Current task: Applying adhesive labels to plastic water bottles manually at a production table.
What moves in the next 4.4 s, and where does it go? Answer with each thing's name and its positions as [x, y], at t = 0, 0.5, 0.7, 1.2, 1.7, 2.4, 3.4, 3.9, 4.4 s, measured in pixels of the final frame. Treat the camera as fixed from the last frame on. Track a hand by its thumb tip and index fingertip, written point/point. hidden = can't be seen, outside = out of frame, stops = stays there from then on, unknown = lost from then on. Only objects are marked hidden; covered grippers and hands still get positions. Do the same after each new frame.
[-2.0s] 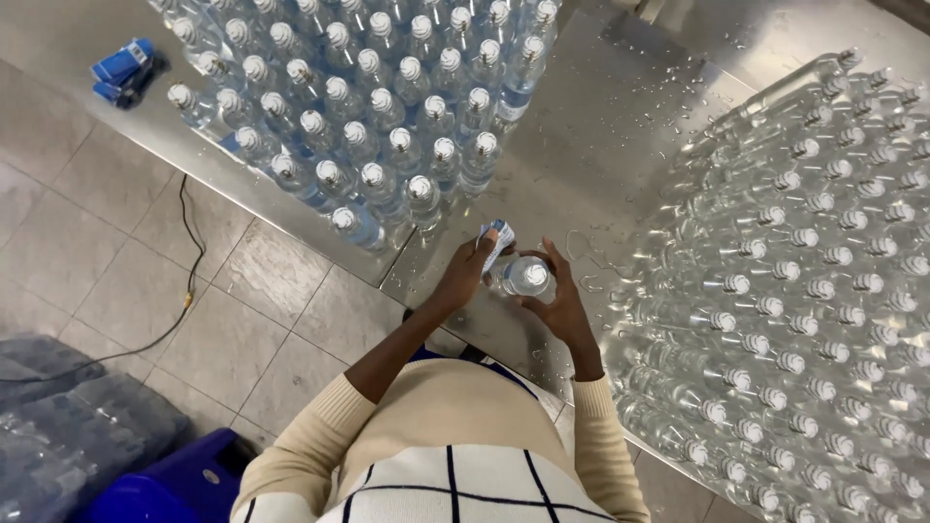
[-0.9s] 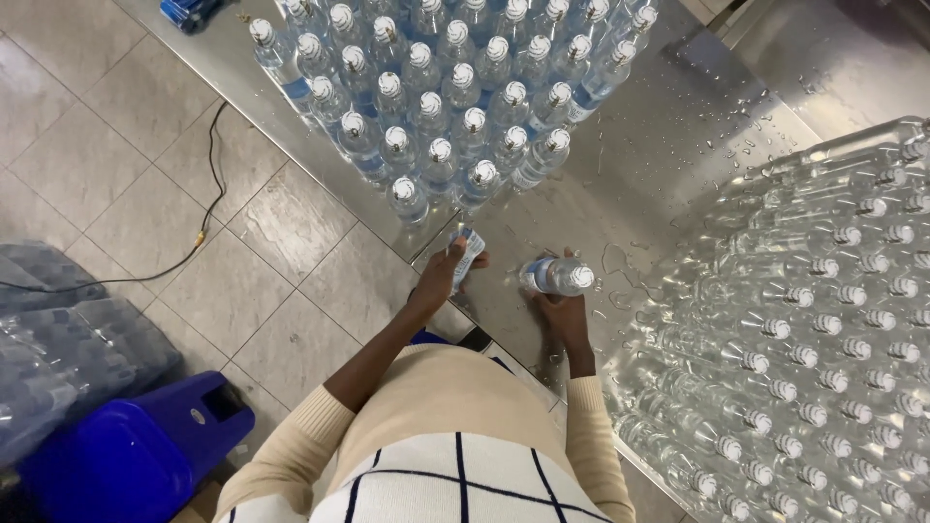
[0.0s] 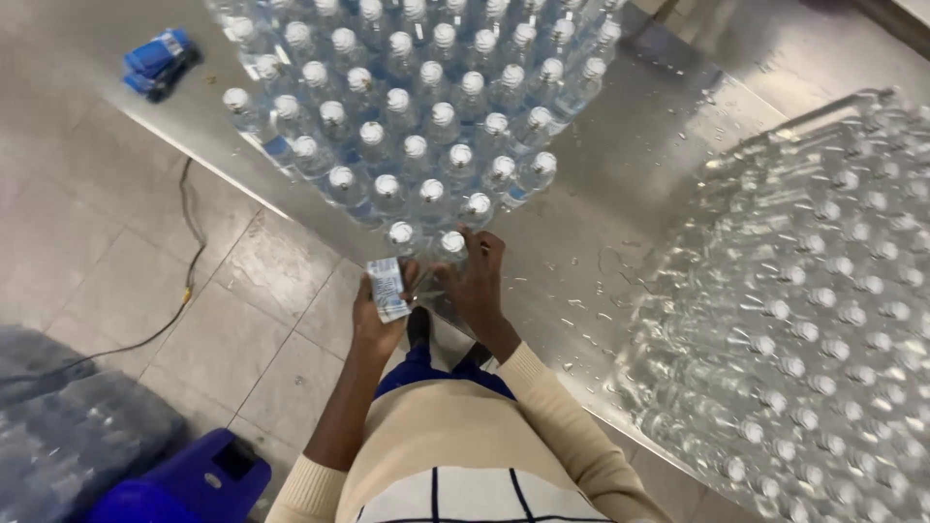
clear water bottle with white cap: hidden hidden [732, 338] [620, 311] [596, 301] [596, 301] [587, 295] [571, 294] [568, 293]
stack of blue and white labels: [387, 288] [397, 303] [438, 329] [534, 333] [541, 332] [572, 281] [569, 272] [536, 264] [488, 283]
blue and white sleeve label: hidden hidden hidden hidden hidden [604, 307] [588, 292] [564, 294] [558, 293]
left hand: [368, 271]/[394, 258] [381, 284]/[407, 275] [427, 307]/[452, 306] [532, 302]/[558, 318] [539, 304]/[567, 319] [582, 278]/[577, 289] [572, 271]/[578, 279] [537, 265]/[540, 257] [483, 275]/[503, 273]
right hand: [433, 269]/[462, 226] [682, 311]/[700, 300] [744, 334]/[770, 337] [624, 312]/[638, 307] [566, 335]/[586, 306] [622, 320]/[626, 318] [585, 314]/[626, 266] [557, 314]/[609, 263] [537, 309]/[559, 278]

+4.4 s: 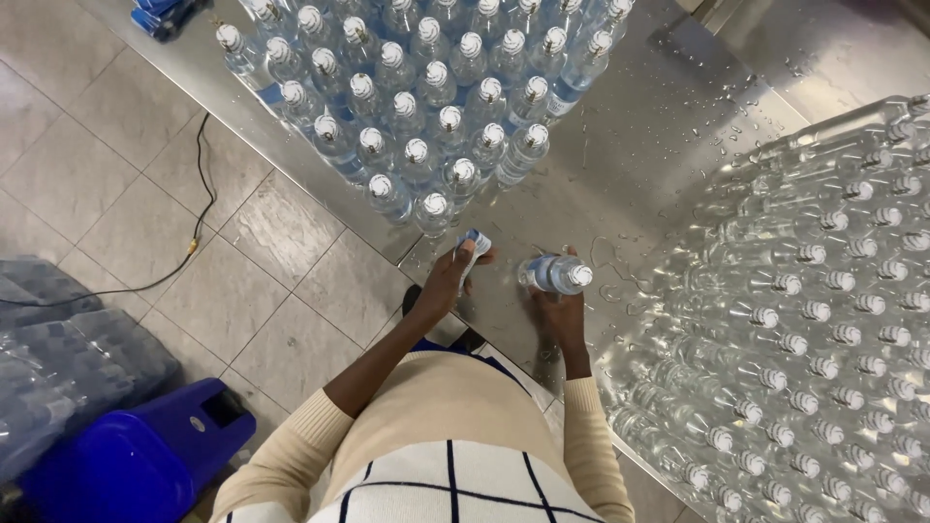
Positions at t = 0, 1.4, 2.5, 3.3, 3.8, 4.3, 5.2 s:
clear water bottle with white cap: [555, 275] [522, 160] stops
stack of blue and white labels: [472, 253] [451, 266] [522, 310] [543, 286] [556, 234] [565, 235] [473, 260]
blue and white sleeve label: [545, 273] [515, 170] stops
blue and white sleeve label: hidden hidden hidden [578, 298] [595, 278] [590, 278] [554, 272]
left hand: [467, 243]/[491, 246] [449, 248]/[474, 260] [530, 277]/[557, 304] [558, 265]/[564, 287] [562, 229]/[571, 239] [568, 237]/[573, 225] [471, 251]/[488, 253]
right hand: [521, 287]/[548, 259] [577, 171]/[612, 143] [573, 269]/[593, 260] [588, 302]/[592, 296] [593, 287]/[605, 279] [566, 290]/[633, 235] [533, 283]/[584, 241]

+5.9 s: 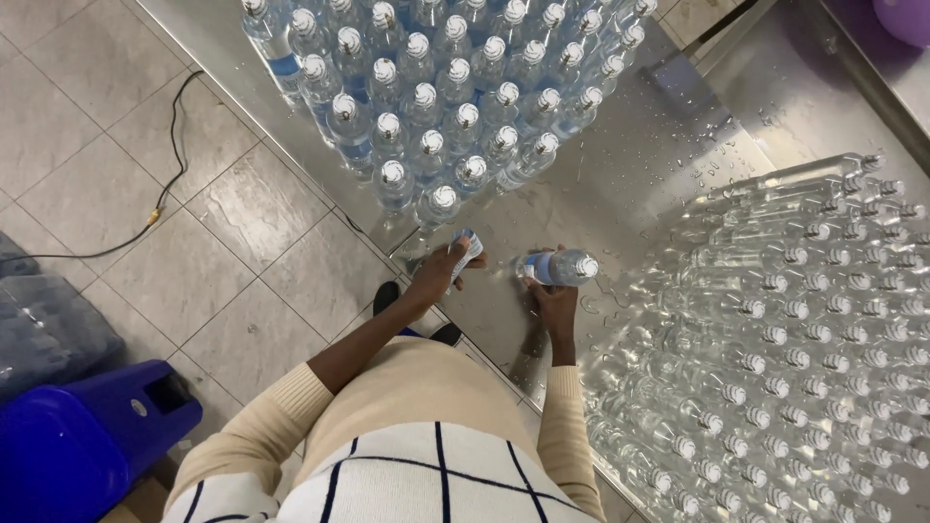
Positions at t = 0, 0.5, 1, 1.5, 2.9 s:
clear water bottle with white cap: [557, 267] [565, 270] [567, 267] [564, 155] [565, 148]
stack of blue and white labels: [465, 253] [515, 255] [491, 261] [432, 294] [299, 320]
blue and white sleeve label: [542, 267] [550, 270] [555, 271] [558, 168] [556, 156]
left hand: [467, 238]/[480, 248] [513, 246]/[515, 251] [486, 249]/[506, 251] [428, 275]/[455, 274] [319, 311]/[309, 318]
right hand: [516, 274]/[548, 248] [522, 265]/[546, 249] [525, 269]/[574, 253] [531, 186]/[569, 155] [581, 270]/[602, 266]

